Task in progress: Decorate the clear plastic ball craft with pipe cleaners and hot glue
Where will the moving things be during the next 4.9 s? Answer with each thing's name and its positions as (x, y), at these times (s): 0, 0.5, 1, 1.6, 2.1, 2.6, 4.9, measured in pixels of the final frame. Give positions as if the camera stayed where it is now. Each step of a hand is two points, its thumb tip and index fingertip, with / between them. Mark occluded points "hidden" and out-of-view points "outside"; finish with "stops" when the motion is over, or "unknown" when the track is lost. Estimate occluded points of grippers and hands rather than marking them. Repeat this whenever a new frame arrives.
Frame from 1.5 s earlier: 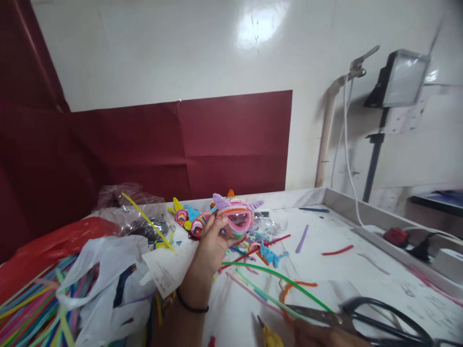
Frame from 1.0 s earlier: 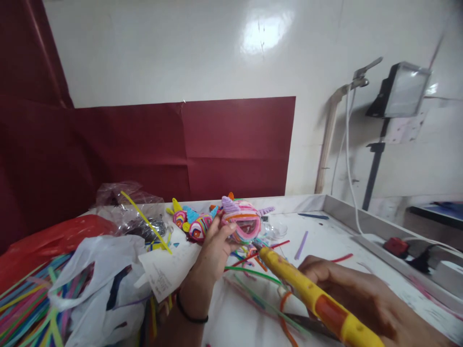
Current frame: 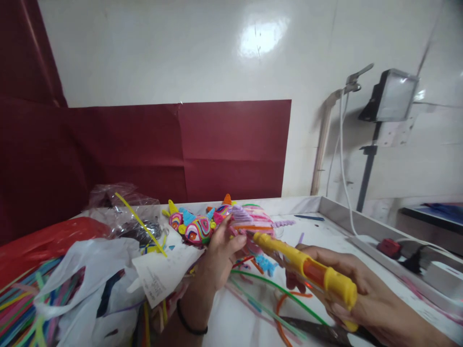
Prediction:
clear ball craft with pink stripes and purple ears: (252, 225) (253, 224) (254, 224) (253, 223) (254, 223) (253, 223) (234, 222)
yellow hot glue gun: (304, 265) (302, 265) (302, 264) (302, 263) (300, 264) hidden outside
left hand: (247, 233)/(240, 214) (248, 235)/(239, 215) (249, 235)/(242, 215) (249, 235)/(243, 214) (249, 235)/(242, 215) (249, 236)/(241, 213) (223, 221)/(224, 219)
right hand: (326, 307)/(293, 272) (324, 303)/(294, 270) (326, 302)/(298, 273) (330, 306)/(298, 280) (322, 300)/(297, 275) unknown

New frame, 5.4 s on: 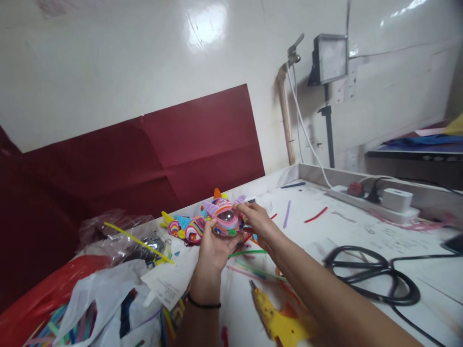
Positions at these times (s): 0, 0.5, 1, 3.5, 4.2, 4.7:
clear ball craft with pink stripes and purple ears: (226, 219) (234, 222) (232, 220) (235, 221) stops
left hand: (220, 218)/(223, 213) (228, 220)/(229, 215) (230, 220)/(226, 217) (236, 223)/(228, 221) stops
right hand: (233, 205)/(239, 207) (235, 208)/(243, 207) (230, 217)/(241, 209) unknown

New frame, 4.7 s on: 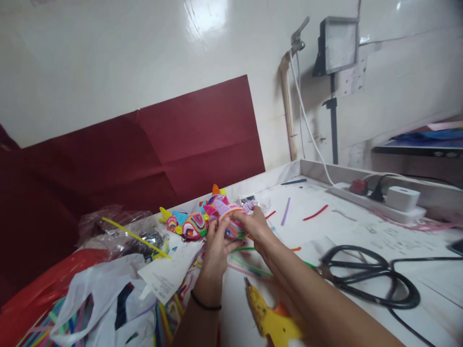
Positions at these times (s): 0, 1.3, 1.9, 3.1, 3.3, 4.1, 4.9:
clear ball craft with pink stripes and purple ears: (231, 220) (224, 211) (233, 201) (236, 197) stops
left hand: (230, 218)/(226, 218) (215, 210)/(226, 210) (223, 200)/(231, 202) (225, 198)/(226, 196) stops
right hand: (231, 213)/(243, 207) (240, 209)/(240, 207) (247, 202)/(249, 199) (250, 185)/(253, 192) (250, 187)/(253, 192) (250, 188)/(252, 195) (252, 188)/(256, 196)

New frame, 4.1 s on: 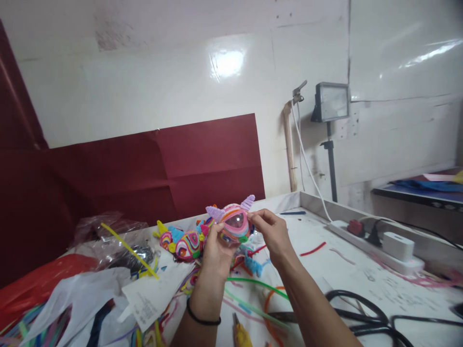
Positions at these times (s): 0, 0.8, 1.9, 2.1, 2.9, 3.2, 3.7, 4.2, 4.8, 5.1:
left hand: (224, 222)/(227, 219) (225, 222)/(227, 221) (232, 223)/(225, 222) (232, 223)/(224, 223) (233, 225)/(225, 223) (232, 225)/(227, 225) (232, 224)/(228, 223) (232, 225)/(227, 223) (236, 224)/(231, 220) (236, 226)/(226, 219)
right hand: (248, 214)/(250, 220) (250, 214)/(254, 222) (233, 223)/(246, 218) (234, 223)/(247, 218) (235, 223)/(247, 219) stops

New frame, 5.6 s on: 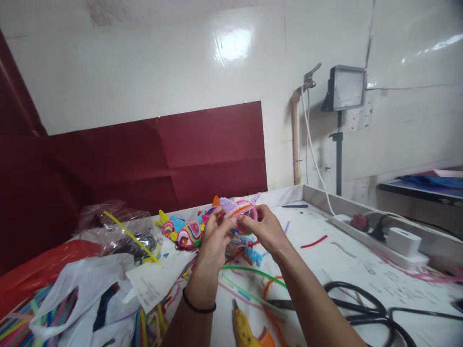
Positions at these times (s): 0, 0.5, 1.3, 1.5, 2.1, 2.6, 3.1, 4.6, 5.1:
clear ball craft with pink stripes and purple ears: (242, 215) (242, 215) (242, 214) (243, 213) (242, 213) (236, 213) (225, 231) hidden (245, 246)
yellow hot glue gun: (245, 332) (245, 332) (245, 332) (245, 332) (245, 332) (245, 332) (245, 343) (209, 278) (212, 280)
left hand: (237, 218)/(226, 210) (238, 218)/(226, 210) (238, 217)/(228, 209) (242, 218)/(232, 207) (243, 216)/(234, 206) (232, 217)/(227, 210) (216, 233)/(214, 231) unknown
right hand: (239, 216)/(247, 212) (239, 216)/(247, 213) (239, 215)/(249, 211) (242, 215)/(251, 211) (241, 212)/(251, 209) (238, 213)/(248, 211) outside/(257, 345) (248, 297)/(236, 293) (249, 299)/(232, 291)

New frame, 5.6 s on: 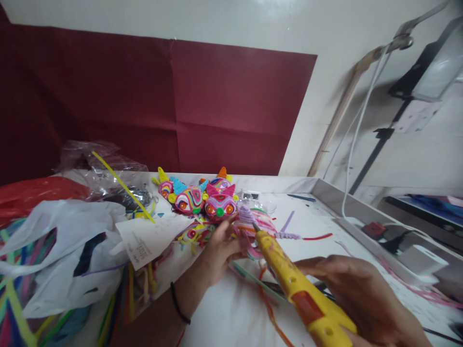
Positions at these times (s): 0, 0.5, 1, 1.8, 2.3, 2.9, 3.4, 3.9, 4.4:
clear ball craft with pink stripes and purple ears: (258, 231) (260, 233) (261, 233) (261, 234) (260, 234) (251, 235) (238, 221) (230, 212) (229, 212)
yellow hot glue gun: (297, 287) (304, 283) (303, 283) (301, 276) (304, 279) (319, 295) (282, 324) outside outside
left hand: (251, 238)/(240, 216) (253, 242)/(244, 218) (256, 245)/(247, 218) (256, 245)/(247, 218) (256, 243)/(246, 216) (245, 236)/(241, 217) (229, 220)/(226, 208) (222, 212)/(217, 207) (222, 210)/(217, 209)
right hand: (318, 316)/(309, 273) (324, 306)/(312, 265) (334, 311)/(310, 263) (340, 314)/(318, 268) (340, 313)/(314, 266) (357, 339)/(344, 277) unknown

